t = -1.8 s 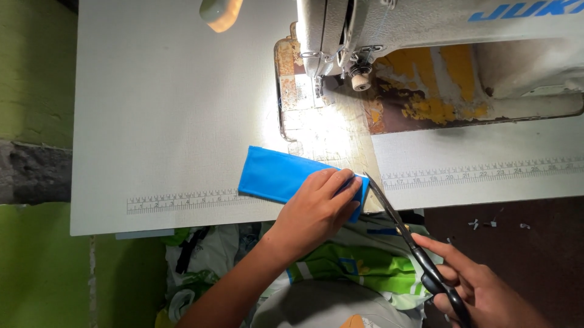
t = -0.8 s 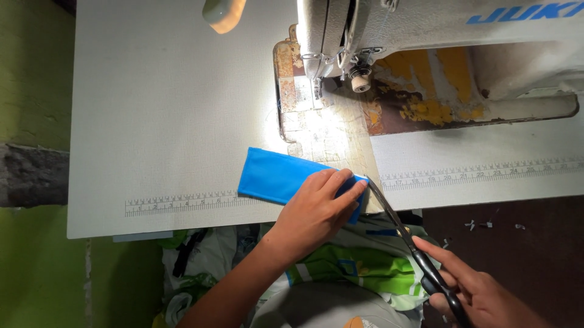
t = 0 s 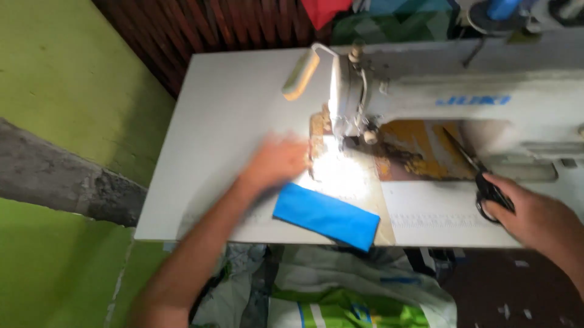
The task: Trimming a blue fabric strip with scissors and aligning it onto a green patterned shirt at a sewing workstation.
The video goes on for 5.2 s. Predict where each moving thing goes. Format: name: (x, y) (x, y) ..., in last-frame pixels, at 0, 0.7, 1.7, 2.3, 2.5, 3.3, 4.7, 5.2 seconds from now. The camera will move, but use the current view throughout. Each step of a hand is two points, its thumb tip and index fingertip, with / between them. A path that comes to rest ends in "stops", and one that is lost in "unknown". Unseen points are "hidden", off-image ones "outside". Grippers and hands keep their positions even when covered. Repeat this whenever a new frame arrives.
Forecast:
blue fabric strip: (327, 217) (330, 212) (466, 212) (464, 206) stops
green patterned shirt: (351, 292) (351, 292) (351, 292) (346, 306) (345, 305) (352, 319) (250, 304) (123, 166)
left hand: (309, 163)/(314, 150) (291, 199)/(282, 197) (405, 214)/(403, 201) outside outside outside (158, 314)/(166, 304) (132, 20)/(150, 7)
right hand: (487, 208)/(489, 180) (451, 245)/(438, 241) (556, 225)/(546, 224) (464, 326)/(457, 317) (460, 324)/(453, 310) outside (282, 281)/(281, 283) (251, 185)/(250, 177)

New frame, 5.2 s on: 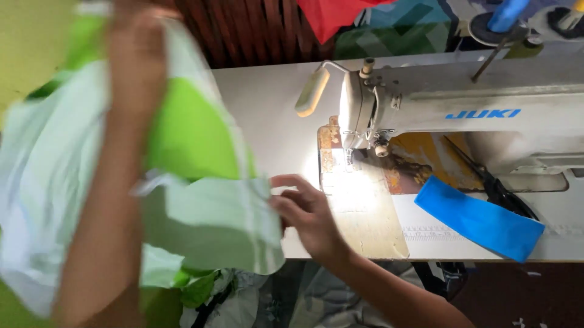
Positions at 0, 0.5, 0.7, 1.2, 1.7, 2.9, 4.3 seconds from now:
blue fabric strip: (479, 220) (479, 220) (479, 220) (479, 220) (479, 220) (420, 263) (326, 193)
green patterned shirt: (146, 182) (257, 185) (257, 175) (260, 174) (263, 175) (271, 185) (260, 154)
left hand: (161, 45)/(178, 33) (335, 156)/(335, 155) (339, 163)/(344, 159) (342, 161)/(341, 146) (356, 162)/(341, 155) (419, 252)/(405, 247) (314, 138)/(331, 141)
right hand: (274, 201)/(272, 193) (356, 247)/(354, 230) (348, 234)/(344, 218) (353, 238)/(347, 222) (360, 235)/(353, 218) (431, 251)/(424, 250) (344, 241)/(337, 231)

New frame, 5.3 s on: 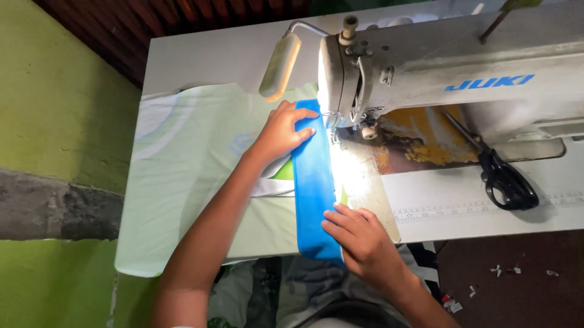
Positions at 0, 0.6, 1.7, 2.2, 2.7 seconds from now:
blue fabric strip: (315, 182) (323, 179) (324, 178) (320, 169) (321, 164)
green patterned shirt: (219, 178) (226, 176) (230, 169) (225, 158) (221, 159)
left hand: (315, 129)/(320, 115) (315, 117)/(317, 98) (332, 180)/(332, 157) (327, 161)/(326, 138) (327, 151)/(325, 130)
right hand: (347, 238)/(323, 225) (359, 227)/(332, 209) (353, 228)/(334, 211) (350, 204)/(332, 190) (348, 196)/(332, 179)

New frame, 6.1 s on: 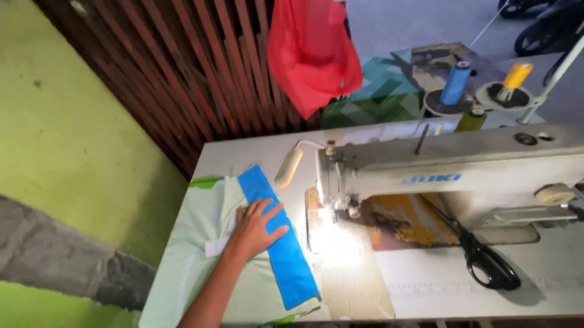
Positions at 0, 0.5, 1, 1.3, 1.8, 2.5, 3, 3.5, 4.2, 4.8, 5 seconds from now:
blue fabric strip: (280, 239) (278, 251) (275, 246) (275, 247) (271, 245) (274, 250) (276, 251) (291, 257) (287, 258) (320, 265) (330, 275)
black-handled scissors: (471, 245) (470, 242) (444, 273) (367, 303) (330, 303) (296, 282) (303, 272) (426, 298) (434, 240) stops
green patterned shirt: (214, 255) (214, 259) (212, 256) (213, 256) (212, 255) (211, 260) (212, 258) (218, 259) (216, 262) (240, 273) (237, 273)
left hand: (284, 229)/(282, 208) (274, 234)/(280, 221) (282, 240)/(287, 224) (281, 237)/(284, 220) (285, 244)/(292, 230) (284, 244)/(275, 222) (284, 245)/(276, 223) (313, 257)/(312, 236) (258, 265)/(258, 244) (293, 283)/(294, 261) (293, 290)/(297, 277)

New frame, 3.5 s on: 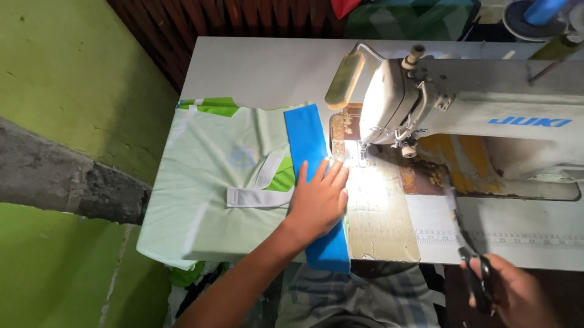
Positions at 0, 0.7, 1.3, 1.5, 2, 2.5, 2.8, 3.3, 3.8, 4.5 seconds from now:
blue fabric strip: (320, 188) (316, 189) (362, 202) (362, 211) (384, 209) (370, 202) (363, 189) stops
black-handled scissors: (468, 244) (485, 184) stops
green patterned shirt: (233, 182) (233, 186) (263, 201) (259, 201) (262, 196) (275, 198) stops
left hand: (345, 190)/(345, 166) (282, 194)/(282, 169) (324, 217)/(324, 192) (323, 224)/(327, 211) (332, 231)/(339, 221) (343, 236)/(343, 233) (344, 234)/(343, 212) (334, 236)/(336, 228) (335, 221)/(336, 219) (348, 239)/(352, 232)
right hand: (473, 263)/(458, 277) (378, 284)/(353, 266) (411, 277)/(385, 263) (421, 230)/(418, 227) (450, 192)/(451, 198) (405, 215)/(397, 202) (356, 240)/(349, 230) (352, 232)/(348, 237) (350, 231)/(348, 238) (354, 223)/(349, 238)

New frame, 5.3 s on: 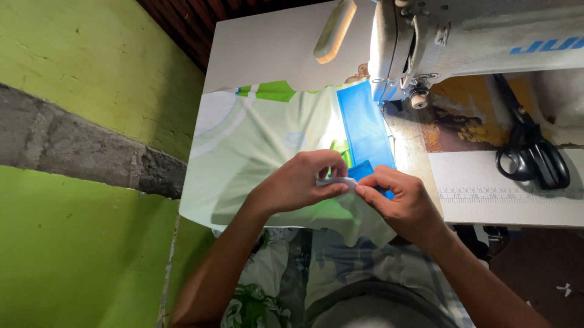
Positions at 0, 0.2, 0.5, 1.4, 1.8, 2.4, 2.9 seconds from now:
left hand: (348, 189)/(341, 179) (350, 189)/(340, 186) (344, 184)/(338, 182) (344, 178)/(341, 169) (344, 181)/(343, 166) (342, 176)/(340, 170) (343, 172)/(338, 157)
right hand: (357, 187)/(357, 193) (355, 187)/(353, 188) (383, 164)/(383, 140) (358, 176)/(350, 178) (344, 179)/(343, 179) (348, 178)/(349, 177) (351, 170)/(351, 169)

